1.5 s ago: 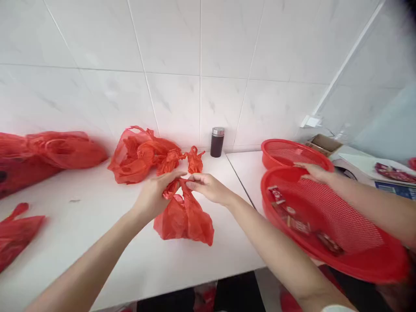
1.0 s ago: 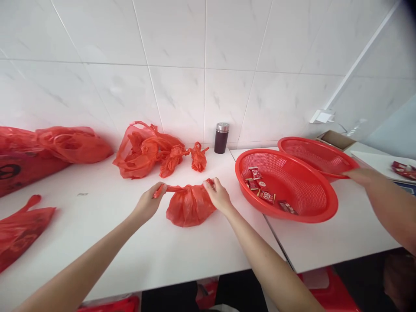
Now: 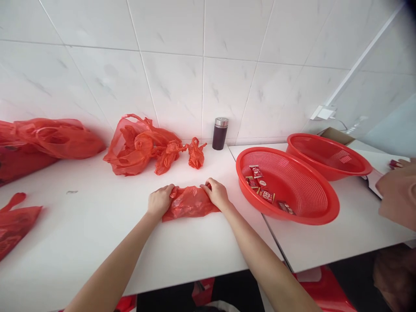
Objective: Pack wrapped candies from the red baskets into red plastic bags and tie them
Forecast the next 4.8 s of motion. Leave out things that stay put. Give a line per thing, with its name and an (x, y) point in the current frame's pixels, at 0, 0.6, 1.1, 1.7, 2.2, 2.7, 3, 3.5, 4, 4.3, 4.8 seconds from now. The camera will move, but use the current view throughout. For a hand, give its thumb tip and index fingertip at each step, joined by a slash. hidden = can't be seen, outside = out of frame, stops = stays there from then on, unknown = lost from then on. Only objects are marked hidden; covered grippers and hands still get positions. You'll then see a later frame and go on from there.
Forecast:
red plastic bag filled with candies: (190, 203) (192, 206) (186, 214) (195, 208) (91, 231) (32, 222) stops
red plastic bag: (196, 154) (196, 154) (196, 154) (196, 154) (196, 154) (196, 154) (187, 173) (177, 198) (184, 208) (186, 208) (199, 205)
left hand: (175, 190)/(174, 193) (182, 197)/(184, 198) (163, 203)/(158, 215) (189, 198)/(191, 193) (97, 209)/(91, 210) unknown
right hand: (203, 185)/(205, 188) (196, 194)/(201, 194) (204, 184)/(208, 194) (210, 179)/(213, 189) (210, 182)/(210, 183) (193, 176)/(193, 169) (191, 197)/(189, 189) (216, 195)/(215, 188) (219, 191)/(220, 194) (219, 195)/(222, 190) (226, 220)/(217, 206)

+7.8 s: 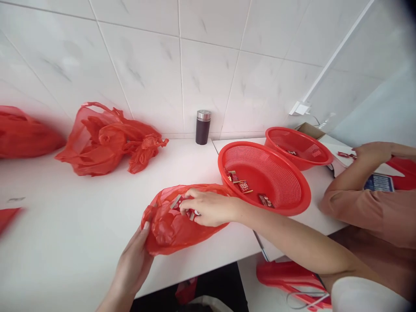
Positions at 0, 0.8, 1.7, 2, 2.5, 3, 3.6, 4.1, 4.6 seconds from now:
red plastic bag: (180, 221) (177, 219) (177, 220) (176, 221) (175, 220) (173, 222) (172, 222) (172, 222) (165, 229)
bunch of red and white wrapped candies: (182, 206) (170, 220) stops
bunch of red wrapped candies: (233, 178) (233, 178) (211, 177) (179, 204) stops
red candy with gold edges: (244, 186) (244, 186) (244, 186) (244, 186) (226, 180) (203, 173) (163, 214) stops
bunch of dark red wrapped candies: (265, 201) (265, 201) (265, 201) (265, 201) (265, 201) (262, 198) (259, 195) (226, 177) (185, 212)
left hand: (149, 220)/(156, 209) (147, 229)/(145, 212) (141, 229)/(140, 218) (137, 231)/(142, 225) (132, 236)/(136, 226) (129, 238)/(131, 237) (125, 242)/(131, 240) (124, 241)/(128, 227) (121, 246)/(123, 225)
right hand: (200, 216)/(185, 218) (244, 189)/(238, 167) (214, 181)/(201, 180) (205, 196)/(188, 194) unknown

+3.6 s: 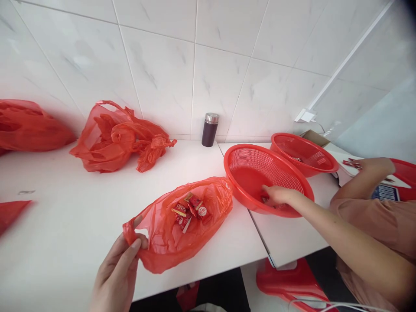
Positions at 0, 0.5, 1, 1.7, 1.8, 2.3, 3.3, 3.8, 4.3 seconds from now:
red plastic bag: (183, 222) (183, 222) (176, 228) (176, 230) (176, 230) (175, 230) (175, 233) (172, 223) (171, 206)
bunch of dark red wrapped candies: (266, 199) (240, 179) (194, 212) (200, 211) (200, 212) (192, 208) (196, 212) (194, 217) hidden
left hand: (139, 239)/(143, 237) (138, 237)/(141, 224) (136, 242)/(135, 222) (134, 241)/(130, 222) (134, 241)/(130, 222) (133, 241)/(128, 222) (131, 244)/(128, 223) unknown
right hand: (263, 203)/(260, 192) (234, 182)/(232, 171) (200, 215)/(191, 207) (213, 202)/(203, 194) (211, 203)/(201, 199) (197, 209)/(190, 209) (210, 215)/(205, 217) (228, 189)/(215, 182) (226, 133)/(217, 120)

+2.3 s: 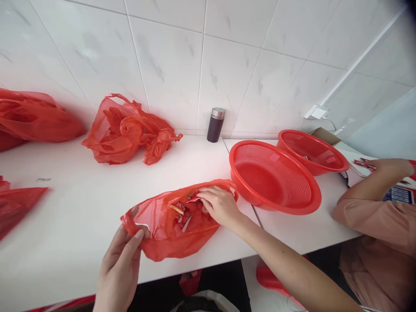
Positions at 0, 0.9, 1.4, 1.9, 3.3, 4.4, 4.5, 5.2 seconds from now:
red plastic bag: (180, 220) (180, 222) (178, 217) hidden (197, 205) (181, 201) stops
bunch of dark red wrapped candies: (197, 200) (201, 204) (199, 209) hidden hidden hidden hidden hidden
right hand: (202, 202)/(194, 201) (214, 208)/(209, 209) (233, 184)/(221, 176) (234, 126)/(225, 111) (185, 165)/(173, 160) (193, 183)/(194, 185) (193, 183)/(194, 185) (197, 185)/(198, 186)

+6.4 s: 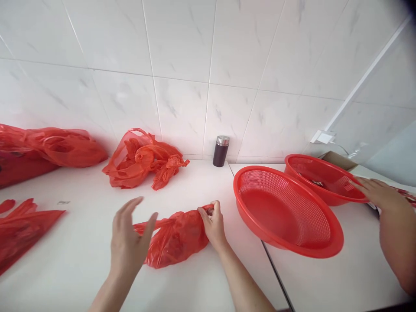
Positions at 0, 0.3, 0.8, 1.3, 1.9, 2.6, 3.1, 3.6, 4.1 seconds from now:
red plastic bag: (177, 237) (186, 240) (132, 236) (70, 232) stops
red plastic bag: (166, 172) (166, 172) (166, 172) (166, 172) (191, 199) (207, 192) (215, 197) (215, 229) (191, 237)
crumpled red plastic bag: hidden hidden hidden hidden (198, 184) (186, 178) (196, 179) stops
left hand: (158, 214)/(149, 201) (181, 221)/(184, 221) unknown
right hand: (202, 208)/(208, 210) (208, 206)/(213, 197) (206, 208)/(209, 200) (202, 210)/(203, 204) (199, 207)/(202, 199) (228, 197)/(221, 199) (235, 197)/(230, 197) (222, 202)/(227, 209) (247, 198)/(248, 192)

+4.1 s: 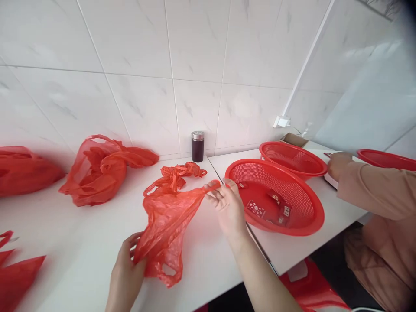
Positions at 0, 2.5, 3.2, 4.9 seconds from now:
red plastic bag: (166, 232) hidden (199, 241) (195, 243)
red patterned candy packet and round candy: (256, 209) (245, 176) (207, 233) (207, 233)
bunch of assorted wrapped candies: (283, 211) (283, 211) hidden (277, 219)
right hand: (221, 186)/(223, 180) (244, 183)/(241, 179) (225, 199)/(213, 194) (266, 224)/(263, 210)

